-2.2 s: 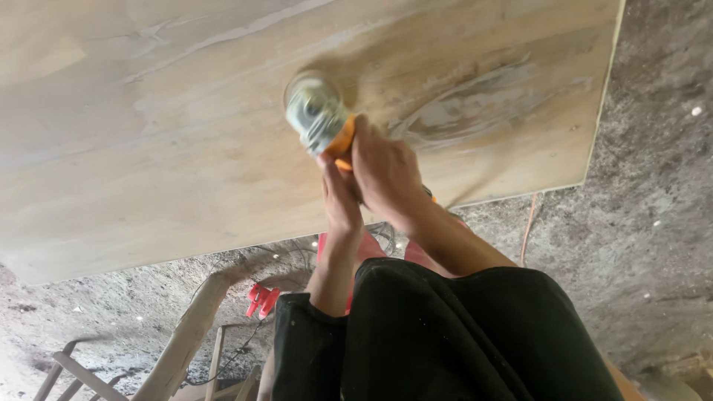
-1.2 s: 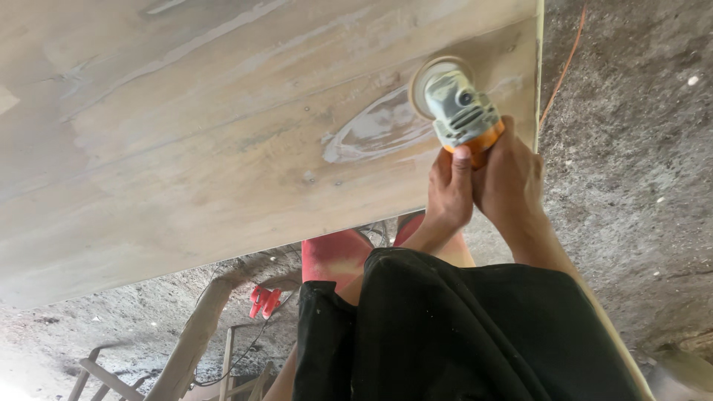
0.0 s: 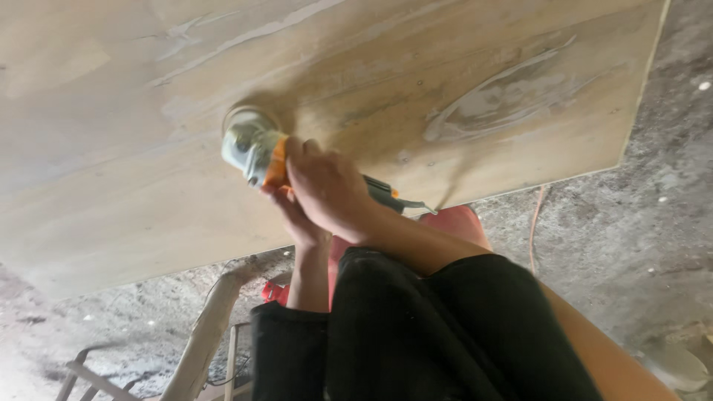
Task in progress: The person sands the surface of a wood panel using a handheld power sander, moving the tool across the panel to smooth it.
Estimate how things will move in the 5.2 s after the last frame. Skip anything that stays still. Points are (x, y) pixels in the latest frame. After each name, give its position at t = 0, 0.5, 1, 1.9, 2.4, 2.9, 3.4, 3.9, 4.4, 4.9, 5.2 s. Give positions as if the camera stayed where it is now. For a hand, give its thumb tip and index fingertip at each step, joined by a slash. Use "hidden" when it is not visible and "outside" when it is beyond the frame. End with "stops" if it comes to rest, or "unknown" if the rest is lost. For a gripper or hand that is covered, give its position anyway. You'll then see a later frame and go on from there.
orange and gray handheld power sander: (271, 160) (405, 132) (616, 79) (406, 127) (384, 178) (496, 149) (575, 129) (579, 105) (440, 141) (435, 127) (419, 115)
left hand: (263, 195)/(286, 157) (392, 159)/(414, 130) (625, 88)/(602, 93) (393, 146)/(414, 147) (376, 200)/(396, 174) (485, 169)/(497, 156) (574, 144)/(562, 132) (572, 113)/(540, 130) (429, 154)/(437, 145) (422, 135)/(430, 129) (410, 124)/(422, 125)
right hand: (283, 180)/(301, 156) (418, 148)/(435, 132) (606, 86)/(622, 90) (413, 150)/(429, 133) (394, 191)/(409, 176) (484, 176)/(518, 150) (560, 145)/(589, 132) (543, 118)/(575, 103) (429, 160)/(461, 142) (425, 133)/(453, 126) (409, 130)/(441, 118)

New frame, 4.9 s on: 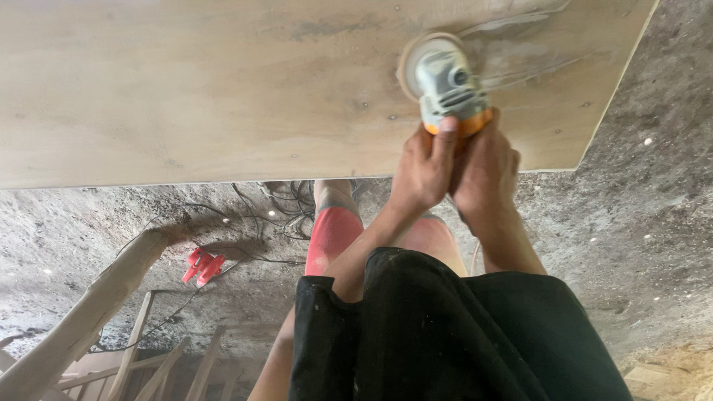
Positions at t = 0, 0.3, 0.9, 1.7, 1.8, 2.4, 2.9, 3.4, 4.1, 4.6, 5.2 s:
orange and gray handheld power sander: (458, 114) (446, 95) (417, 97) (571, 173) (595, 171) (560, 130) (454, 119) (639, 153) (478, 67) (308, 137) (540, 155)
left hand: (449, 112)/(450, 115) (439, 98)/(442, 109) (399, 107)/(424, 125) (577, 180)/(558, 168) (611, 179)/(586, 167) (565, 134)/(540, 142) (419, 133)/(436, 131) (654, 147)/(609, 155) (465, 70)/(463, 90) (288, 163)/(318, 129) (536, 162)/(525, 151)
right hand: (445, 117)/(472, 121) (430, 108)/(465, 107) (424, 116)/(438, 106) (559, 183)/(583, 181) (579, 179)/(600, 179) (550, 146)/(558, 150) (474, 140)/(492, 129) (621, 156)/(629, 166) (472, 89)/(490, 90) (328, 157)/(341, 142) (515, 168)/(545, 164)

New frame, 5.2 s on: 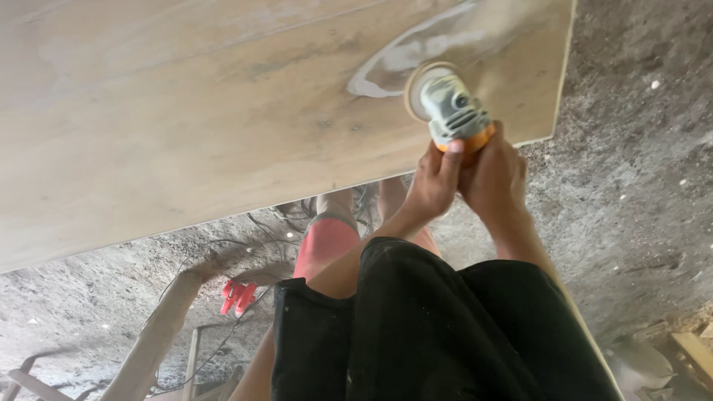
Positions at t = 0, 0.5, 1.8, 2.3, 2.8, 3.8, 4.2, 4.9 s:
orange and gray handheld power sander: (465, 131) (515, 126) (332, 170) (490, 131) (517, 132) (275, 206) (378, 185) (535, 129)
left hand: (454, 140)/(454, 130) (513, 130)/(489, 147) (320, 190)/(353, 185) (481, 136)/(481, 137) (519, 133)/(496, 165) (262, 224)/(298, 214) (362, 201)/(383, 188) (540, 131)/(510, 159)
right hand: (446, 149)/(475, 139) (472, 134)/(509, 122) (336, 187)/(355, 170) (473, 143)/(500, 139) (482, 141)/(513, 130) (285, 224)/(292, 202) (363, 199)/(395, 185) (496, 136)/(526, 129)

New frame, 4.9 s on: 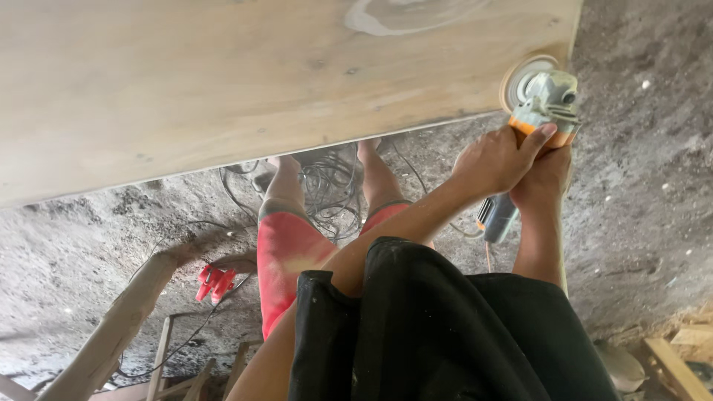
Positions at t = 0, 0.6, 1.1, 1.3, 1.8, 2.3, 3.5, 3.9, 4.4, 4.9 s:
orange and gray handheld power sander: (543, 123) (324, 157) (111, 190) (104, 177) (322, 139) (301, 94) (29, 144) (83, 125) (151, 108) (273, 97)
left hand: (550, 124)/(513, 152) (304, 165)/(319, 168) (99, 212)/(159, 208) (96, 203)/(160, 204) (295, 149)/(317, 151) (305, 129)/(309, 90) (26, 163)/(93, 148) (55, 143)/(122, 127) (126, 123)/(184, 114) (247, 101)/(277, 95)
right hand: (504, 128)/(532, 123) (313, 163)/(339, 162) (104, 215)/(126, 190) (105, 205)/(120, 179) (313, 150)/(340, 142) (269, 114)/(307, 97) outside/(20, 143) (58, 150)/(93, 122) (126, 128)/(162, 105) (245, 113)/(287, 102)

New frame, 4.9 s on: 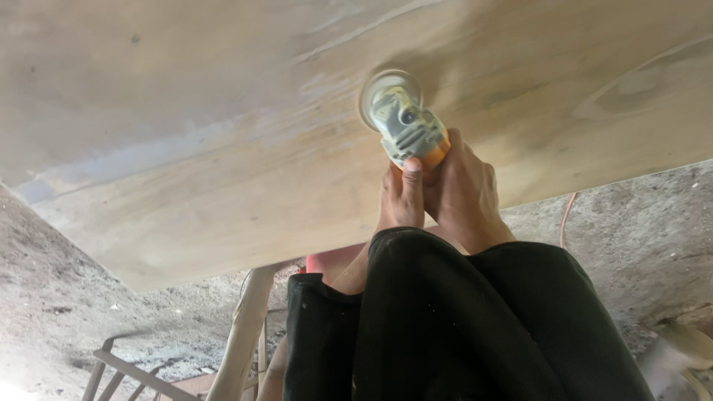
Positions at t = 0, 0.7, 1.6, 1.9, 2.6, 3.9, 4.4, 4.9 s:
orange and gray handheld power sander: (423, 147) (667, 71) (214, 196) (286, 191) (502, 111) (185, 205) (199, 220) (212, 241)
left hand: (409, 159)/(414, 138) (682, 86)/(620, 123) (210, 216)/(251, 197) (290, 205)/(314, 193) (513, 116)/(487, 149) (178, 221)/(218, 202) (195, 238)/(225, 211) (221, 242)/(250, 222)
right hand: (399, 167)/(437, 150) (622, 80)/(633, 76) (214, 222)/(230, 196) (271, 212)/(285, 190) (455, 133)/(469, 128) (178, 226)/(186, 202) (198, 241)/(198, 216) (204, 265)/(201, 243)

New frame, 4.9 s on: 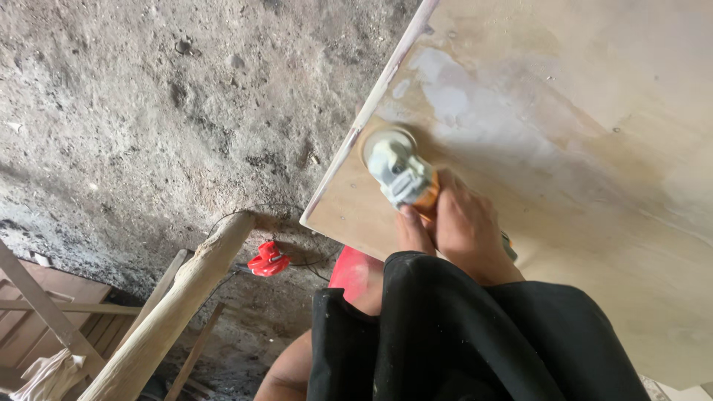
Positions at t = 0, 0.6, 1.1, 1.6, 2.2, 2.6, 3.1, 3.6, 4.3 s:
orange and gray handheld power sander: (417, 188) (436, 162) (455, 116) (505, 167) (702, 257) outside outside (576, 137) (584, 143)
left hand: (417, 194)/(434, 192) (431, 173)/(454, 166) (442, 122)/(462, 133) (478, 181)/(489, 182) (704, 263)/(673, 254) outside outside/(691, 235) (568, 142)/(557, 155) (585, 144)/(574, 146)
right hand: (416, 207)/(434, 188) (436, 178)/(459, 163) (439, 134)/(477, 121) (503, 184)/(538, 181) (693, 262)/outside outside (709, 249)/outside (562, 155)/(594, 154) (567, 150)/(593, 150)

